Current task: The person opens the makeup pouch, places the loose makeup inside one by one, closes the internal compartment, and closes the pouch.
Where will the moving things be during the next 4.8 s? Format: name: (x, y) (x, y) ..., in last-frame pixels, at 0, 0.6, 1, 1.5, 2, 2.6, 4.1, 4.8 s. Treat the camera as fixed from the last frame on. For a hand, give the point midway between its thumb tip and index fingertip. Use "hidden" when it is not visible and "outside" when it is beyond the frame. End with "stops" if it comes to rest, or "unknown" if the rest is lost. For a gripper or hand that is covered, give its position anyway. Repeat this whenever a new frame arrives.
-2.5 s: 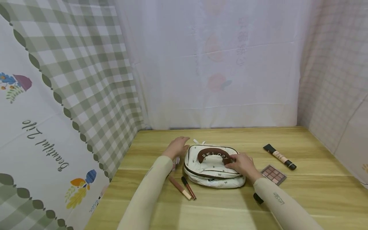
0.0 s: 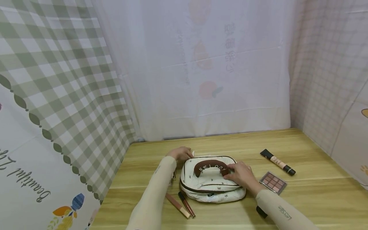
left hand: (195, 160) (193, 161) (190, 161) (188, 161) (187, 163) (183, 166) (180, 182) (188, 194)

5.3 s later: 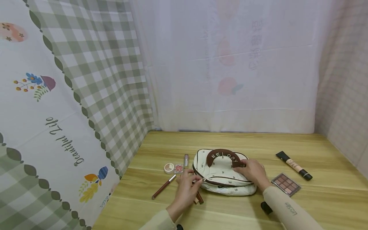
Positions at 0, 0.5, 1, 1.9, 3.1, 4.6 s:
left hand: (206, 183) (209, 182) (217, 186) (233, 186) (248, 182) (251, 183)
right hand: (241, 167) (241, 165) (241, 162) stops

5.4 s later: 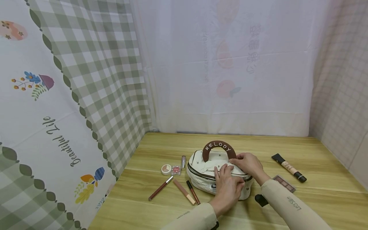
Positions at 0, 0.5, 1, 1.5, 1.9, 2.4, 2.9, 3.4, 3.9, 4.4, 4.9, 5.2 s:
left hand: (249, 184) (249, 184) (248, 186) (237, 179) (222, 168) (208, 160) (206, 156) (209, 159) stops
right hand: (237, 162) (237, 161) (242, 161) (242, 163) (244, 164) (245, 168) (248, 178) (247, 192) (245, 192) (246, 192) (250, 192) (255, 191)

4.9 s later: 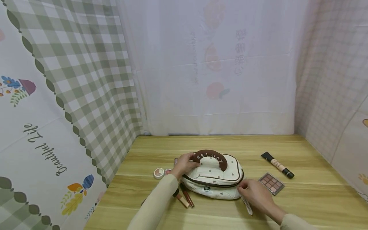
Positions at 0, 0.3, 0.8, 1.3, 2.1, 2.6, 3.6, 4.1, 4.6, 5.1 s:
right hand: (243, 191) (247, 190) (253, 183) (254, 177) (252, 171) (252, 168) (242, 156) (243, 151) (234, 150) (228, 152)

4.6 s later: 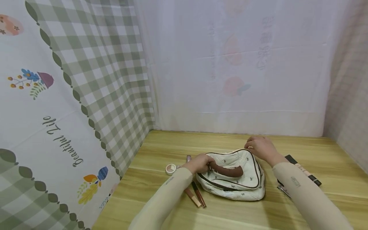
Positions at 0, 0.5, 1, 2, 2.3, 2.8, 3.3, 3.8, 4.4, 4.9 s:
left hand: (214, 169) (215, 169) (216, 167) (215, 156) (210, 163) (203, 169) (203, 175) (202, 173) (204, 161) (205, 152)
right hand: (251, 150) (244, 153) (247, 151) (257, 153) (257, 160) (258, 178) (258, 188) (260, 179) (262, 167) (262, 155)

